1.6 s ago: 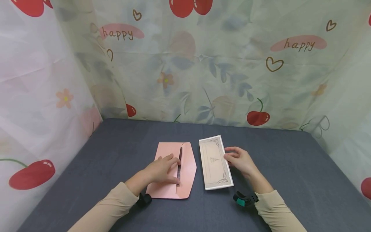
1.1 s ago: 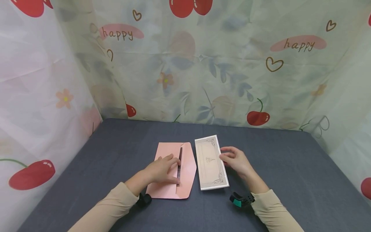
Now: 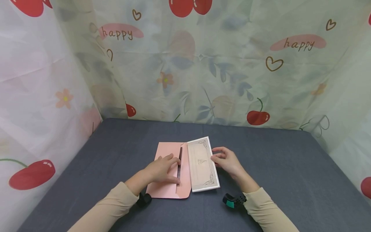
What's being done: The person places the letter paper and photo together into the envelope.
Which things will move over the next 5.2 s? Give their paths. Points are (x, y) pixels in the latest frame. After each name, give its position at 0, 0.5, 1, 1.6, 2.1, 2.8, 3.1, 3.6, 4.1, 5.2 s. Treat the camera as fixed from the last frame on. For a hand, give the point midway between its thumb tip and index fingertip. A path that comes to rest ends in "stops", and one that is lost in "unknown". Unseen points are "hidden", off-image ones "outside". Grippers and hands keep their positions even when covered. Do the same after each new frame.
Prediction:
folded cream letter paper with photo: (203, 164) (200, 165) (199, 165) (195, 167) (192, 168) (189, 168) (188, 168) stops
right hand: (211, 152) (208, 153) (206, 153) (203, 155) (201, 157) (198, 159) (197, 159) (195, 159) (194, 159) (192, 158)

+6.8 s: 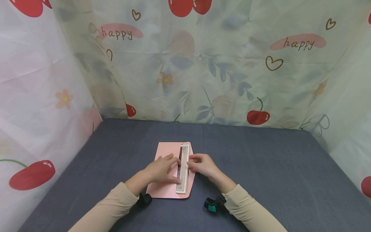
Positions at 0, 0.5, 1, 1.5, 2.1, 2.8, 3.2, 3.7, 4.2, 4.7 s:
right hand: (188, 158) (187, 159) (185, 159) (184, 159) (182, 158) (181, 158) (180, 158) stops

